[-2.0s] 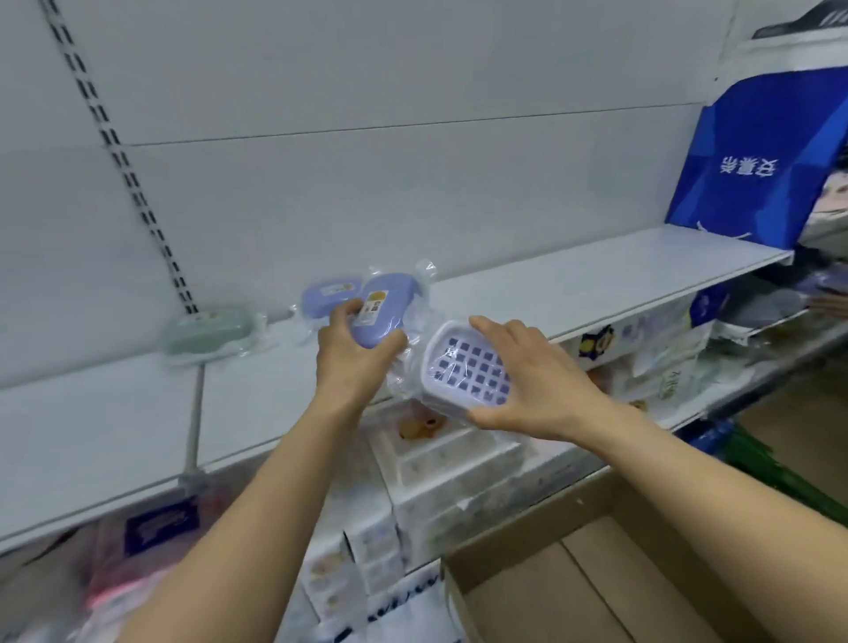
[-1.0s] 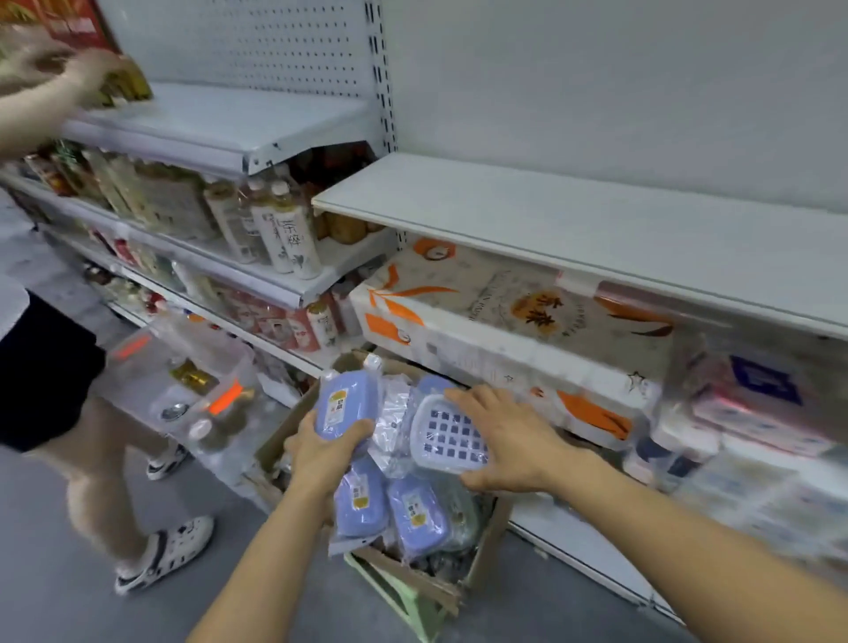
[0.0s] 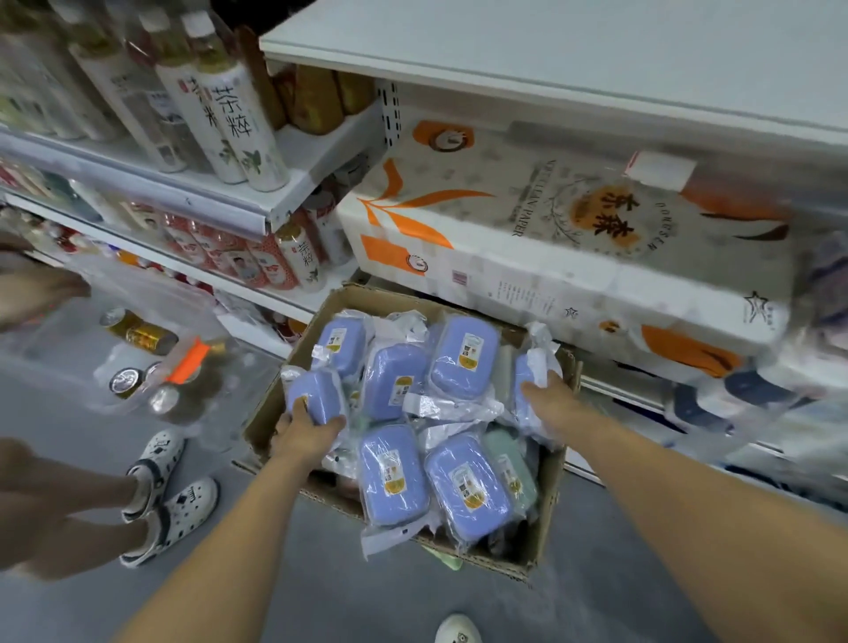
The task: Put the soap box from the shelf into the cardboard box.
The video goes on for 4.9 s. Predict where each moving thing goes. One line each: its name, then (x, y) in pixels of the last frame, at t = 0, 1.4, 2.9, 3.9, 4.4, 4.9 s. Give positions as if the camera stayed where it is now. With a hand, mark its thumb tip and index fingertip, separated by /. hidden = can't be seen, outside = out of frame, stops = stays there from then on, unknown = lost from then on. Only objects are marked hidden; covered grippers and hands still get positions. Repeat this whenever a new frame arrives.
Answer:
green wrapped soap box: outside outside outside (362, 320) (359, 328) (359, 328)
purple wrapped soap box: outside outside hidden (433, 377) (434, 382) (456, 387)
left hand: (339, 415)/(300, 399) outside outside (377, 339)/(372, 320) (371, 358)/(360, 329) (405, 367)/(383, 347)
right hand: (526, 383)/(545, 374) outside outside (412, 399)/(458, 335) (400, 414)/(482, 345) (432, 417)/(506, 359)

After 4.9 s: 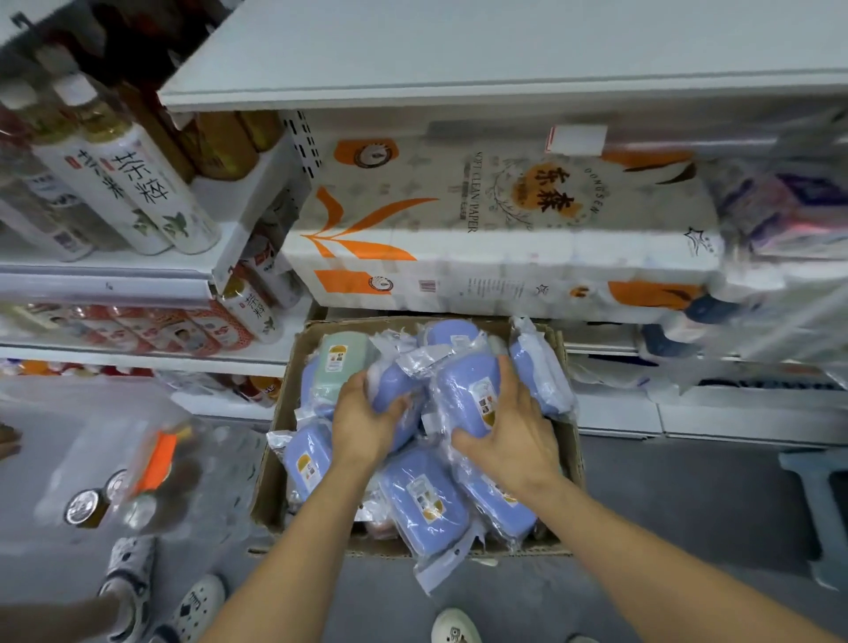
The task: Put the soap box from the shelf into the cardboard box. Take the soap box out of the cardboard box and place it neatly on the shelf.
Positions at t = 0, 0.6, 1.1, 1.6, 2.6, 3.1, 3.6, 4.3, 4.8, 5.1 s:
purple wrapped soap box: (470, 394) (798, 371) outside outside outside outside stops
purple wrapped soap box: (395, 398) (665, 364) outside outside outside outside outside stops
purple wrapped soap box: (501, 499) (501, 499) (501, 499) (501, 499) (501, 499) (501, 499) (501, 499) (501, 499) (501, 499) (491, 474)
left hand: (407, 390)/(377, 377) (675, 344)/(657, 338) outside outside outside outside outside outside (484, 485)/(415, 440) (447, 496)/(367, 475)
right hand: (453, 431)/(504, 352) (791, 401)/(833, 325) outside outside outside outside outside outside (548, 464)/(544, 397) (485, 519)/(501, 429)

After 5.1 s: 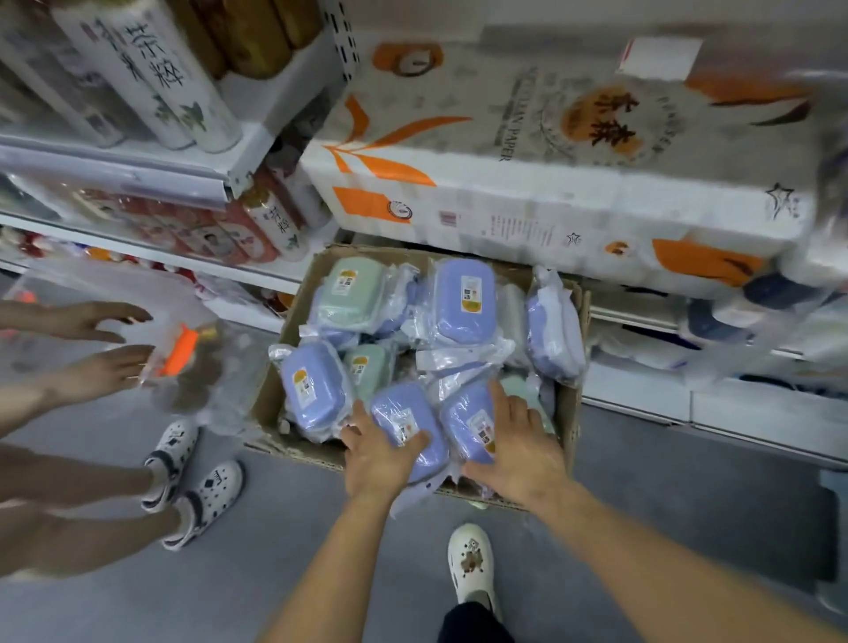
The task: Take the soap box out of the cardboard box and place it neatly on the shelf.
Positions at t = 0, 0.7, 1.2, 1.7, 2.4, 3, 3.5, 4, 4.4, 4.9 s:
purple wrapped soap box: (408, 428) (533, 448) outside outside outside outside outside stops
purple wrapped soap box: (477, 422) (633, 446) outside outside outside outside outside stops
left hand: (427, 433)/(356, 399) (583, 463)/(462, 388) outside outside outside outside outside outside outside (408, 357)/(376, 329)
right hand: (459, 462)/(496, 380) (628, 488)/(648, 383) outside outside outside outside outside unknown

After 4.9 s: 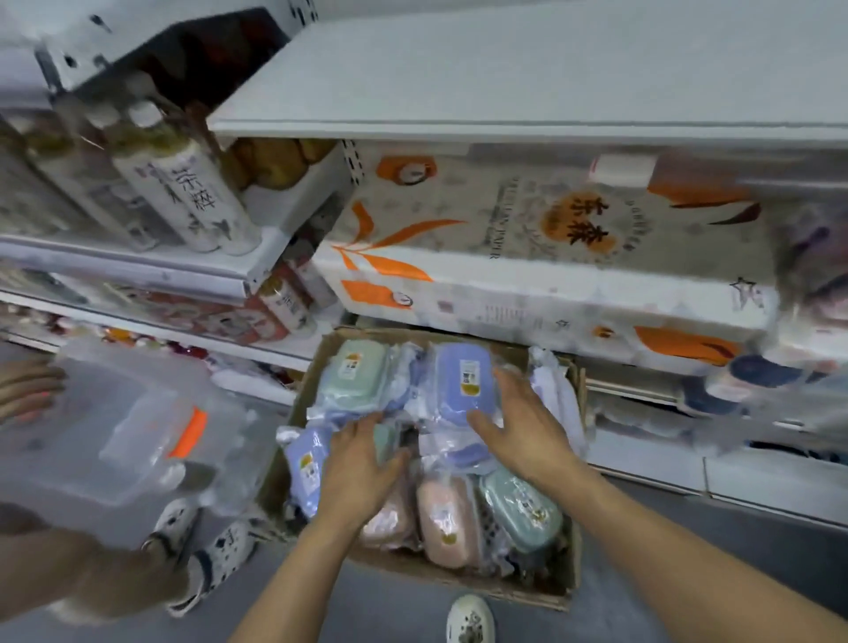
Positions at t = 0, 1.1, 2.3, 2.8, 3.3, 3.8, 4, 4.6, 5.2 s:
purple wrapped soap box: (309, 468) (483, 437) outside outside outside outside stops
purple wrapped soap box: (465, 382) (593, 414) outside outside outside outside stops
left hand: (409, 446)/(379, 415) (526, 460)/(452, 396) outside outside outside outside outside outside (398, 446)/(360, 406)
right hand: (470, 406)/(491, 363) (575, 450)/(616, 369) outside outside outside outside unknown

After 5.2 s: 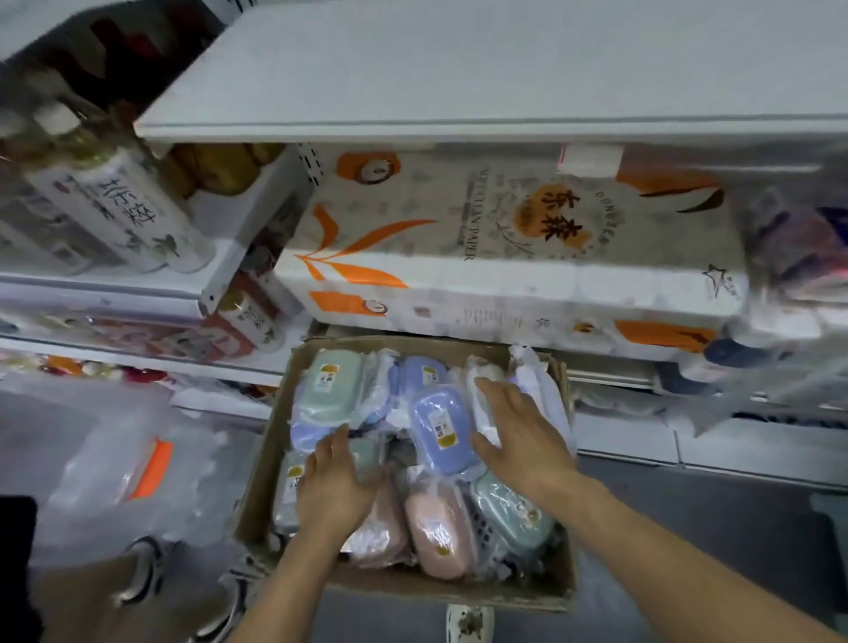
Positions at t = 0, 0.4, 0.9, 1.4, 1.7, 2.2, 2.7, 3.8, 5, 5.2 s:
purple wrapped soap box: (441, 427) (424, 414) (472, 422) outside outside outside outside outside stops
green wrapped soap box: (364, 453) (358, 464) (383, 470) (839, 486) outside outside outside outside stops
left hand: (385, 464)/(341, 424) (380, 481)/(330, 450) (405, 493)/(354, 441) outside/(797, 435) outside outside outside outside (672, 638)/(585, 553) (548, 608)/(468, 543)
right hand: (473, 428)/(478, 372) (404, 466)/(442, 387) (451, 431)/(492, 362) outside outside outside outside outside (805, 549)/(768, 460) (642, 514)/(619, 440)

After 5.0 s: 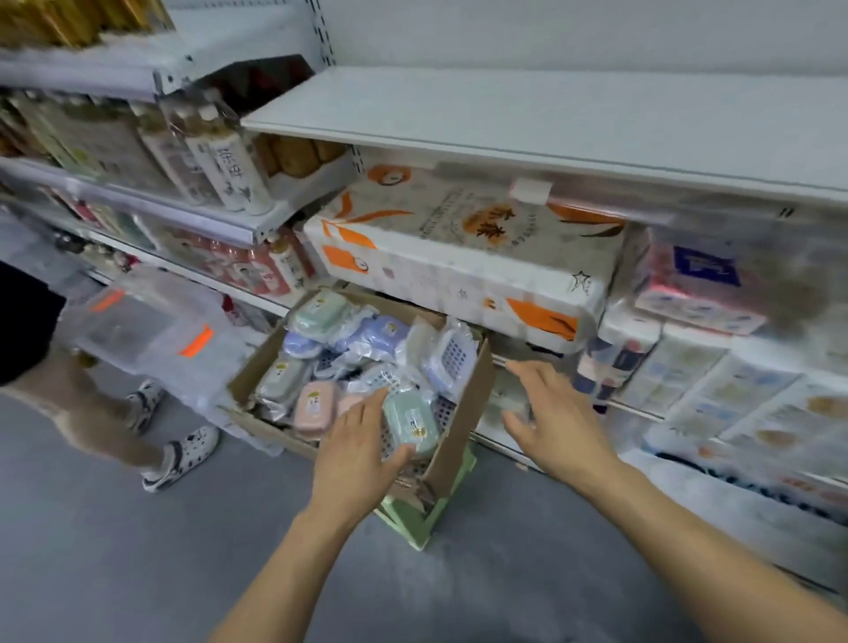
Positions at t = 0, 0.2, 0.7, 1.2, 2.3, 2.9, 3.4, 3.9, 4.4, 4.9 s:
purple soap box with white grid base: (452, 359) (452, 359) (442, 348) (448, 341) outside outside outside outside outside outside
green wrapped soap box: (319, 313) (319, 313) (319, 313) (319, 310) outside outside outside outside outside outside
left hand: (413, 437)/(383, 380) (369, 431)/(341, 388) (368, 331)/(345, 316) (330, 324)/(306, 296) outside outside outside outside outside outside
right hand: (504, 407)/(507, 357) (447, 395)/(454, 354) (408, 376)/(444, 325) (436, 358)/(460, 341) outside outside outside outside outside outside

